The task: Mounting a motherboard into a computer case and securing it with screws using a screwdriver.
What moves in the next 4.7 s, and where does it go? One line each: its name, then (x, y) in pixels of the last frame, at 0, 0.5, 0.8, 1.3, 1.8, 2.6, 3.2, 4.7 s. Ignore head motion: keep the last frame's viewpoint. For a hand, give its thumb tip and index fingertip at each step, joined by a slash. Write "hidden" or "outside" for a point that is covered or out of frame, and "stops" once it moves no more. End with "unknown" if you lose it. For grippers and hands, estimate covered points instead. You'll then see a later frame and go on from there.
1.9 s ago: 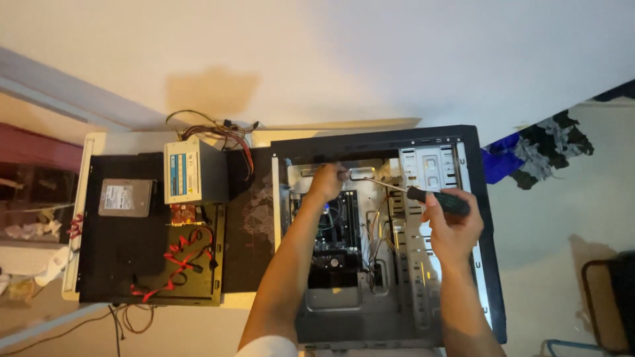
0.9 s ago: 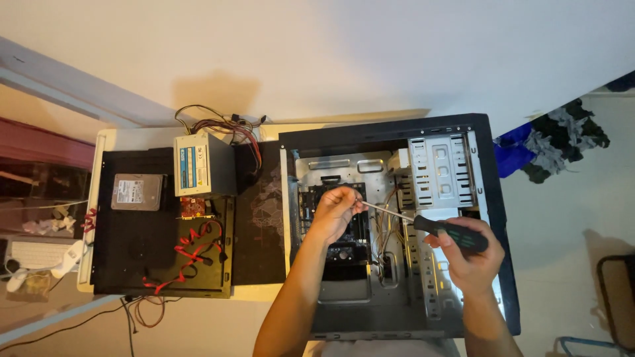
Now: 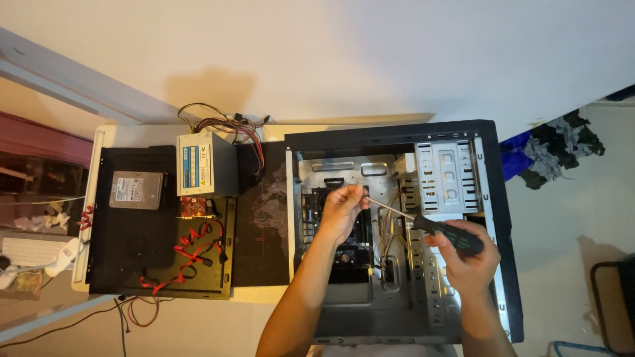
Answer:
screwdriver with black and green handle: (424, 224) (417, 223) (410, 220) (409, 222) (410, 199) (384, 180) (377, 182) (375, 180)
left hand: (363, 191)/(365, 193) (361, 188)/(363, 192) (357, 185)/(357, 188) (356, 184)/(361, 185) (355, 176)/(353, 182) (371, 172)/(365, 184) (374, 206)/(367, 180) (376, 208)/(372, 183)
right hand: (438, 238)/(449, 226) (427, 242)/(441, 225) (427, 231)/(428, 235) (426, 234)/(426, 230) (418, 205)/(424, 193) (387, 191)/(386, 174) (382, 191)/(385, 177) (376, 183)/(379, 163)

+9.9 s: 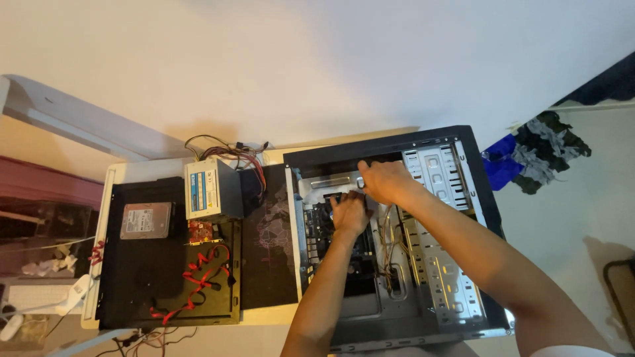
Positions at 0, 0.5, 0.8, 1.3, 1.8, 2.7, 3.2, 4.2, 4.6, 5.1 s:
right hand: (365, 191)/(368, 173) (364, 188)/(369, 174) (365, 187)/(372, 174) (366, 187)/(370, 170) (365, 189)/(371, 174) (371, 189)/(374, 173) (366, 186)/(374, 174) (369, 189)/(374, 189) stops

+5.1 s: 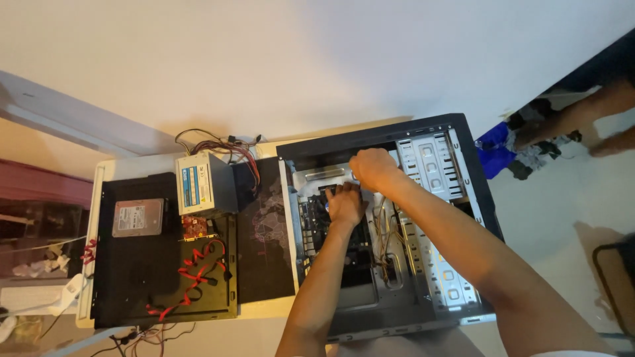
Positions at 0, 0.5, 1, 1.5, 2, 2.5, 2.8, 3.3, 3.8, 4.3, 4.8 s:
right hand: (365, 179)/(366, 175) (367, 181)/(371, 184) (365, 183)/(367, 181) (373, 173)/(375, 174) (367, 169)/(363, 165) (373, 174)/(365, 160) (357, 177)/(360, 173) (366, 175)/(353, 162) (366, 181)/(361, 169) (360, 181)/(356, 171) (363, 180)/(363, 173)

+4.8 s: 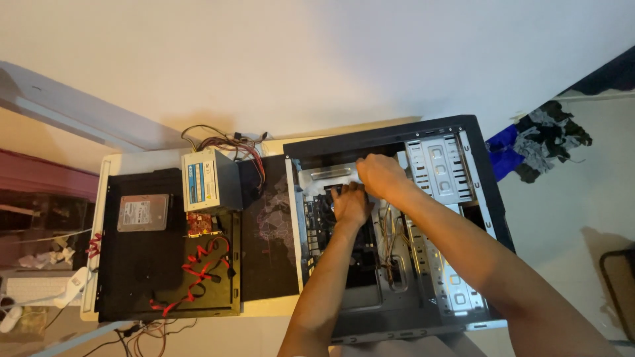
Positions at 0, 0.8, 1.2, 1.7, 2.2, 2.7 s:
right hand: (369, 181)/(369, 173) (385, 178)/(384, 171) (375, 182)/(377, 178) (381, 181)/(384, 184) (378, 182)/(378, 180) (378, 183)/(379, 178)

